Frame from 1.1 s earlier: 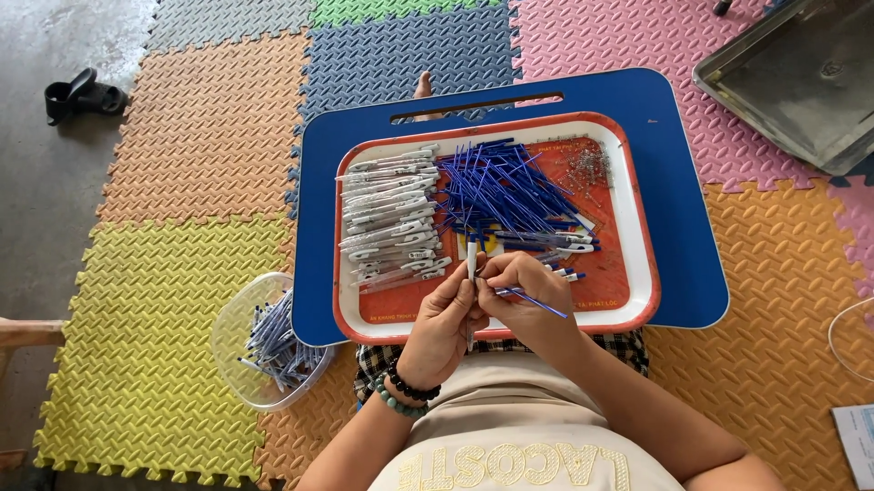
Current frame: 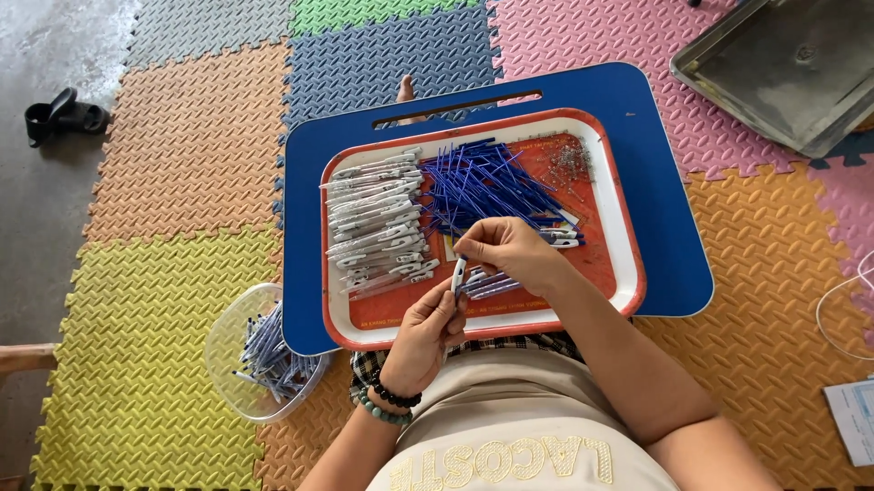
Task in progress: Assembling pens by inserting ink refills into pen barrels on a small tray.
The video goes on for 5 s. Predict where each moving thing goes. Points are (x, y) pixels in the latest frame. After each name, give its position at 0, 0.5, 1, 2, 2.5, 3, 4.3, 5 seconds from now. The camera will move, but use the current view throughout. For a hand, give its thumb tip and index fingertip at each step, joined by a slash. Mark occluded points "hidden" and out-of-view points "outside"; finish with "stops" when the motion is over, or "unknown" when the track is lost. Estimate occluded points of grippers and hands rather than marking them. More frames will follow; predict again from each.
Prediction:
white and clear pen barrel: (456, 289) (453, 313) (420, 312) hidden hidden hidden hidden hidden
blue ink refill: hidden hidden hidden (609, 140) (603, 154) (603, 143) (518, 280) (514, 305)
left hand: (448, 293)/(464, 272) (448, 301)/(453, 272) (418, 288)/(431, 285) (382, 291)/(363, 303) (415, 297)/(395, 237) (411, 291)/(402, 229) (447, 304)/(450, 273) (456, 315)/(455, 280)
right hand: (459, 242)/(463, 249) (487, 204)/(492, 179) (459, 264)/(439, 265) (586, 145)/(596, 150) (588, 158)/(577, 158) (592, 155)/(589, 159) (474, 293)/(482, 284) (461, 304)/(470, 303)

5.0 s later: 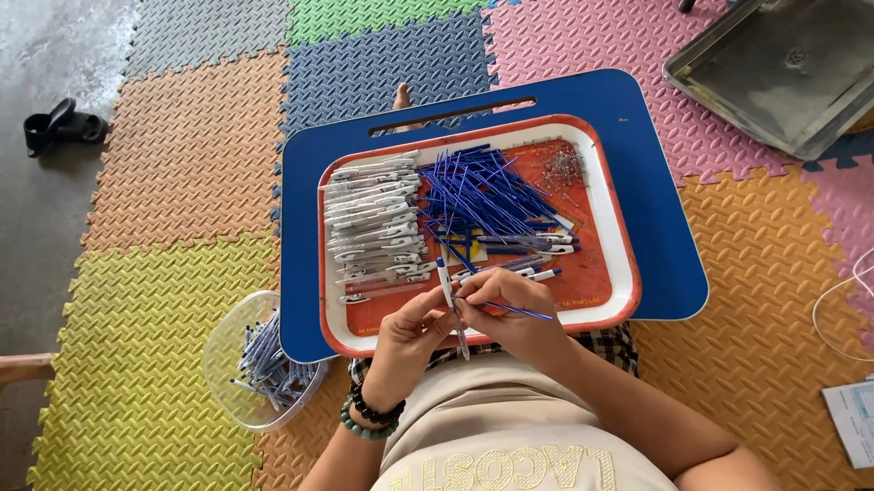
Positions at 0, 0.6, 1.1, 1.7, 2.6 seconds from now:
blue ink refill: (511, 308) (494, 242) (489, 242) (482, 241) (473, 243)
white and clear pen barrel: (452, 307) (451, 307) (459, 319) (449, 334) (449, 318)
left hand: (453, 319)/(452, 283) (447, 309)/(446, 279) (453, 325)/(457, 292) (448, 342)/(456, 290) (443, 335)/(449, 285)
right hand: (458, 308)/(466, 307) (476, 263)/(484, 210) (455, 261)/(459, 268) (509, 194)/(500, 201) (465, 259)/(460, 264)

